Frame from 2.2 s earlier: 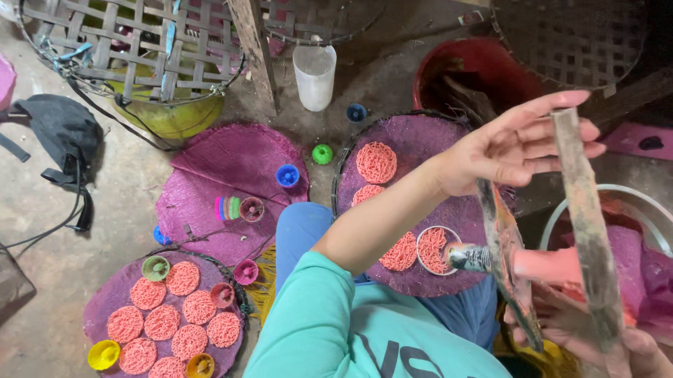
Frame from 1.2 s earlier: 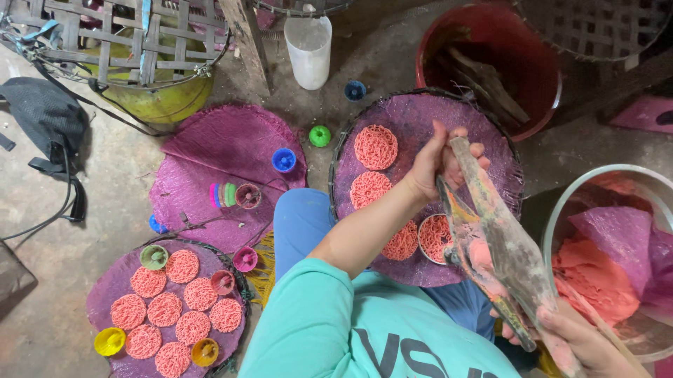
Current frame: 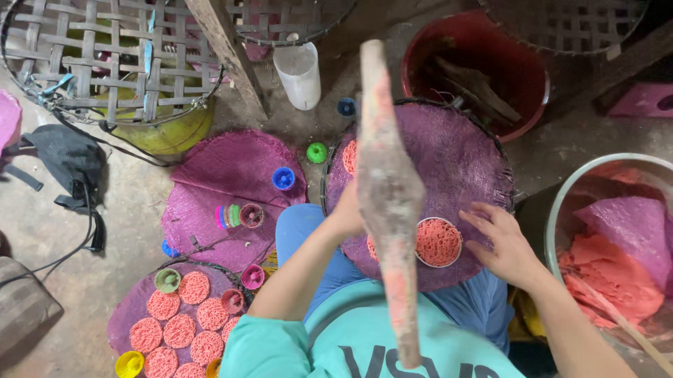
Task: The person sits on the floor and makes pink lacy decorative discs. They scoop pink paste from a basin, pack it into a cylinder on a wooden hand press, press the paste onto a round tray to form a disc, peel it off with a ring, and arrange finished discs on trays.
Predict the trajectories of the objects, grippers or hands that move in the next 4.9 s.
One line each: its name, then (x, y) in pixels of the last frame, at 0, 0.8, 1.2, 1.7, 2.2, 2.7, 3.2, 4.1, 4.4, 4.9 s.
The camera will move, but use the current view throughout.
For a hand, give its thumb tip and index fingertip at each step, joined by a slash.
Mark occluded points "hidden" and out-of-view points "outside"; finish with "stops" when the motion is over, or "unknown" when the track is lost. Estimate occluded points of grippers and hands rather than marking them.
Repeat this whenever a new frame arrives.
wooden press handle with plunger: (390, 194) (345, 197) (351, 196) (351, 195) (353, 198) (354, 201) (348, 199) (467, 175) (473, 177) (445, 179)
wooden press handle with metal cylinder: hidden hidden hidden hidden hidden hidden hidden (419, 183) (435, 193) (422, 194)
white ring mold: (437, 243) (437, 243) (437, 243) (437, 243) (438, 242) (442, 240) (416, 193) (409, 200) stops
left hand: (400, 208)/(401, 176) (365, 202)/(363, 172) (369, 205)/(367, 174) (369, 208)/(366, 177) (371, 213)/(368, 181) (369, 217)/(367, 185) (366, 219)/(360, 175) (385, 151)/(419, 98) (351, 62)/(414, 45) (332, 76)/(377, 64)
right hand: (473, 245)/(464, 213) (480, 252)/(459, 228) (479, 251)/(456, 224) (462, 247)/(467, 245) (461, 247)/(468, 248) (469, 245)/(474, 246) (441, 194)/(446, 193) (505, 218)/(441, 224) (509, 191)/(466, 220) (483, 192)/(460, 220)

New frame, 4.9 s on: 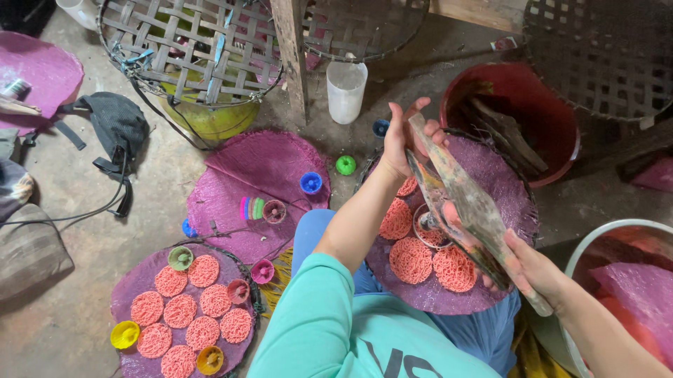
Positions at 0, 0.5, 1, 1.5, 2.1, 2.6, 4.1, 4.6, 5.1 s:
wooden press handle with plunger: (475, 210) (491, 218) (469, 214) (495, 195) (285, 215) (286, 215) (277, 220) (286, 222) (291, 218)
wooden press handle with metal cylinder: (450, 220) (463, 218) (445, 217) (466, 194) (319, 244) (319, 242) (310, 252) (316, 255) (321, 248)
white ring mold: (434, 225) (434, 225) (434, 225) (434, 225) (432, 224) (439, 218) (494, 248) (442, 271) (442, 271)
left hand: (390, 96)/(432, 93) (411, 103)/(452, 109) (393, 102)/(432, 108) (461, 213)/(473, 172) (287, 197)/(306, 183) (284, 198)/(307, 185) (302, 213)/(322, 198) (299, 202)/(328, 191) (306, 199)/(337, 197)
right hand: (508, 230)/(480, 254) (526, 241)/(514, 274) (501, 242)/(499, 270) (524, 229)/(482, 234) (452, 212)/(457, 211) (460, 210)/(465, 211) (512, 245)/(517, 246) (527, 224)/(523, 224) (480, 297)/(469, 291)

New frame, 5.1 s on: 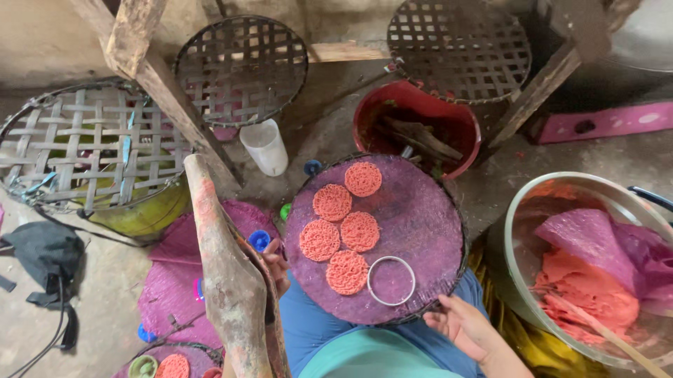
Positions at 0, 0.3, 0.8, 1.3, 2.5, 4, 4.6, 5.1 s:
wooden press handle with plunger: (231, 286) (334, 262) (471, 349) outside (548, 250) (355, 285) (286, 280) (252, 304)
wooden press handle with metal cylinder: (271, 305) (322, 294) (432, 271) (387, 254) (455, 201) (336, 254) (268, 253) (272, 263)
long wooden spatula: (605, 333) (605, 333) hidden hidden outside (439, 248) (391, 301) (351, 256)
left hand: (241, 261)/(273, 248) (335, 270)/(324, 247) (415, 286)/(411, 269) (405, 266)/(416, 225) (483, 223)/(471, 191) (356, 240)/(360, 199) (277, 230)/(271, 203) (275, 245)/(270, 219)
right hand: (441, 294)/(431, 293) (476, 312)/(481, 280) (447, 312)/(464, 298) outside outside (443, 238)/(423, 227) (358, 249)/(340, 228) (325, 248)/(316, 225)

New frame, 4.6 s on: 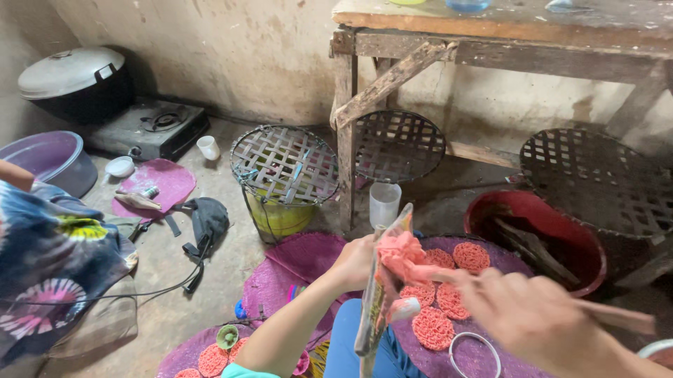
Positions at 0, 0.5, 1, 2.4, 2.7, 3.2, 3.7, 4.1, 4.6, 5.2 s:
wooden press handle with plunger: (387, 310) (358, 314) (363, 305) (445, 293) (498, 285) (532, 305) (548, 308) (584, 366) (554, 293) (583, 290)
wooden press handle with metal cylinder: (381, 281) (384, 288) (342, 263) (420, 243) (475, 257) (514, 273) (476, 218) (495, 248) (460, 300) (516, 288)
long wooden spatula: (526, 296) (509, 274) (506, 252) (510, 277) (581, 282) (629, 312) hidden hidden hidden hidden
left hand: (396, 265)/(395, 245) (393, 274)/(394, 255) (361, 229)/(375, 233) (434, 229)/(431, 210) (479, 240)/(477, 219) (522, 260)/(522, 234) (517, 214)/(513, 197) (524, 257)/(528, 226) (469, 327)/(477, 298) (512, 320)/(527, 286)
right hand: (478, 290)/(471, 266) (448, 283)/(447, 262) (468, 256)/(477, 241) (493, 283)/(498, 267) (563, 277)/(585, 271) (611, 296)/(633, 294) (654, 375)/outside outside/(560, 330) (533, 369)/(583, 292) (591, 347)/(622, 283)

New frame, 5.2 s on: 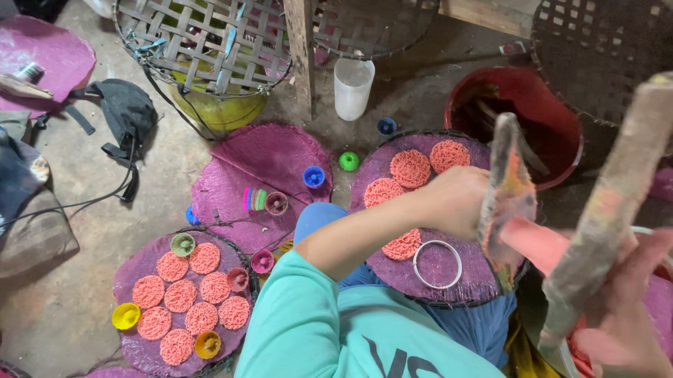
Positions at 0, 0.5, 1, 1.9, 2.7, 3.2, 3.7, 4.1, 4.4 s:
wooden press handle with plunger: (599, 220) (295, 223) (295, 223) (567, 268) (498, 253) (505, 283) (495, 276) (515, 233) (389, 211)
wooden press handle with metal cylinder: (507, 205) hidden hidden (489, 284) (460, 256) (471, 281) (466, 276) (482, 235) (459, 237)
left hand: (494, 238)/(521, 204) (309, 227)/(323, 196) (309, 234)/(324, 199) (501, 213)/(536, 124) (422, 132)/(460, 136) (438, 155)/(466, 167) (435, 151)/(466, 163) (480, 247)/(486, 208) (404, 224)/(402, 191)
right hand: (589, 287)/(652, 215) (434, 246)/(457, 210) (437, 247)/(449, 215) (587, 330)/(496, 321) (535, 304)/(497, 299) (542, 336)/(512, 337) (532, 329)/(512, 321) (543, 307)/(498, 279) (466, 266)/(468, 262)

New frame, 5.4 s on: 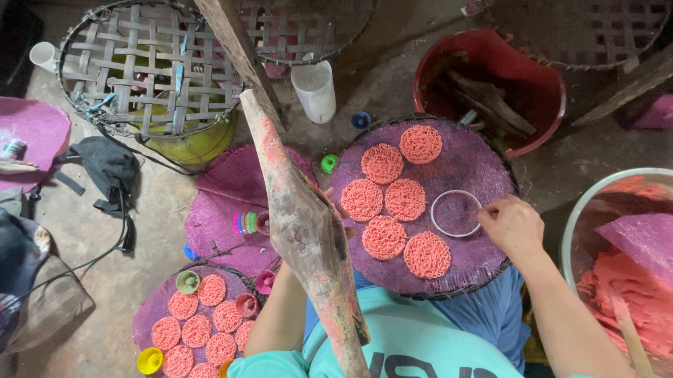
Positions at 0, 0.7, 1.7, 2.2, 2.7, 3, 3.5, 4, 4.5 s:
wooden press handle with plunger: (303, 231) (309, 226) (489, 212) (477, 220) (449, 199) (472, 218) (454, 213) (503, 209) (337, 217)
wooden press handle with metal cylinder: (342, 252) (347, 248) (447, 220) (450, 231) (428, 209) (444, 221) (432, 221) (477, 214) hidden
white ring mold: (456, 213) (436, 224) (436, 224) (436, 224) (436, 224) (436, 224) (436, 224) (436, 224) (427, 228)
left hand: (322, 225)/(322, 194) (328, 233)/(326, 201) (398, 143)/(437, 105) (382, 120)/(418, 110) (363, 102)/(392, 103) (388, 119)/(416, 124) (379, 117)/(405, 124) (399, 141)/(434, 127) (355, 221)/(353, 194)
right hand: (481, 212)/(487, 212) (509, 216)/(507, 217) (536, 243)/(473, 251) (518, 236)/(489, 259) (495, 222)/(483, 250) (515, 240)/(511, 278) (496, 243)/(488, 263) (544, 242)/(520, 267) (449, 226)/(455, 224)

